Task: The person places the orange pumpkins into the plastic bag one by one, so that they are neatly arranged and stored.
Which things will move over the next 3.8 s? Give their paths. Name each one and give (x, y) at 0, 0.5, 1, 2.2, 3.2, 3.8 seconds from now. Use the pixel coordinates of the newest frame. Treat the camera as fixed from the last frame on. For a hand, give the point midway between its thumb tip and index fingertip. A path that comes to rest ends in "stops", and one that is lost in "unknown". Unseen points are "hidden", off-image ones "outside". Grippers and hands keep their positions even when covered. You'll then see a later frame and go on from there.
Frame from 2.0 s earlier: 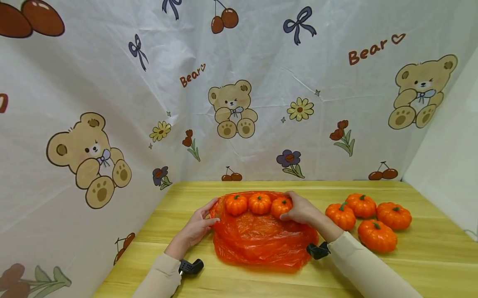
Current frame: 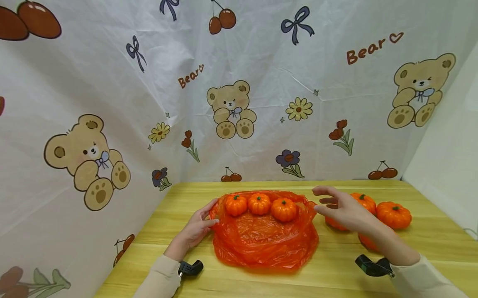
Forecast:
small orange pumpkin: (369, 242) (369, 242) (369, 242) (377, 235) (356, 215) (331, 206)
right hand: (316, 200) (342, 203) (368, 212) (375, 233) (354, 213) (330, 204)

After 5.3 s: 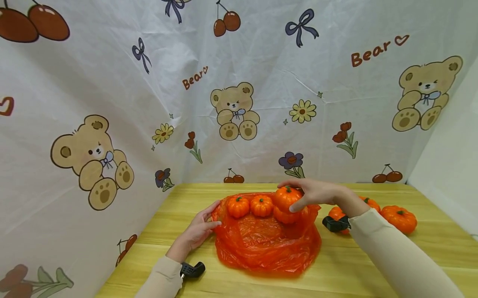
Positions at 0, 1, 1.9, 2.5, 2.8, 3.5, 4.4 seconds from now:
small orange pumpkin: (288, 199) (251, 207) (241, 216) (240, 223) stops
right hand: (287, 200) (251, 209) (242, 218) (244, 223) (246, 224) (252, 220) (275, 211)

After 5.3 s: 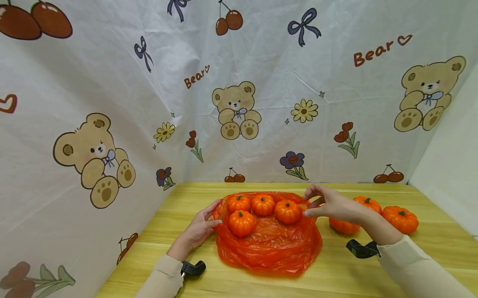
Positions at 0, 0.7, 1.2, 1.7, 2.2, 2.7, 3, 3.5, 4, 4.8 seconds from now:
small orange pumpkin with green stem: (344, 225) (344, 225) (344, 225) (344, 225) (343, 220) (344, 217) (344, 208) (336, 197) (323, 193) (291, 197)
right hand: (309, 207) (344, 202) (353, 206) (349, 214) (347, 218) (348, 216) (348, 208) (339, 197) (325, 193) (294, 198)

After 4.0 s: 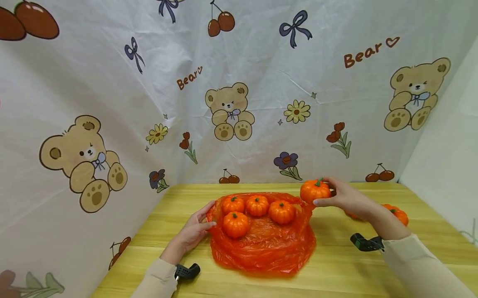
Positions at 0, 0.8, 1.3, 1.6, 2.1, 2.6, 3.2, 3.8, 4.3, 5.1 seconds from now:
small orange pumpkin with green stem: (316, 193) (284, 197) (269, 204) (262, 207) (259, 213) (259, 218) (259, 223) stops
right hand: (318, 192) (287, 198) (271, 205) (266, 208) (262, 214) (261, 218) (264, 222) (266, 216) (276, 210) (309, 206)

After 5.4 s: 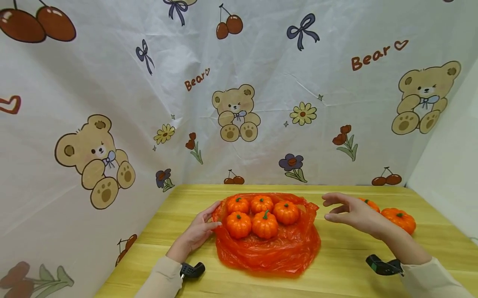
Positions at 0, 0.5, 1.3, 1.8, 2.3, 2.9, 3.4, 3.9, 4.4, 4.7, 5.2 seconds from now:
small orange pumpkin: (400, 220) (400, 220) (400, 220) (400, 220) (397, 222) (397, 221) (401, 213) (384, 199) (362, 196) (351, 195) (331, 197)
right hand: (327, 208) (362, 200) (394, 201) (394, 211) (396, 216) (397, 216) (399, 209) (382, 196) (359, 194) (347, 194) (329, 197)

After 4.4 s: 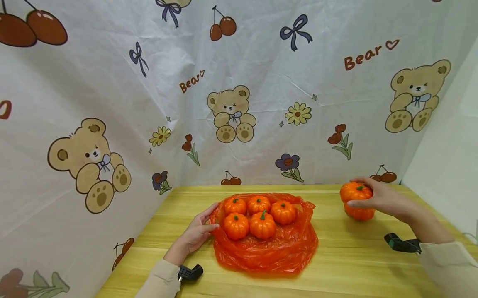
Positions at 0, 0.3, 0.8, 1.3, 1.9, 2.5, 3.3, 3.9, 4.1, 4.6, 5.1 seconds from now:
small orange pumpkin: (356, 194) (346, 193) (327, 195) (310, 196) (289, 200) (283, 213) (287, 225) (288, 228) stops
right hand: (354, 192) (343, 192) (325, 196) (309, 198) (288, 202) (282, 215) (288, 228) (288, 227) (289, 226) (295, 217) (306, 207)

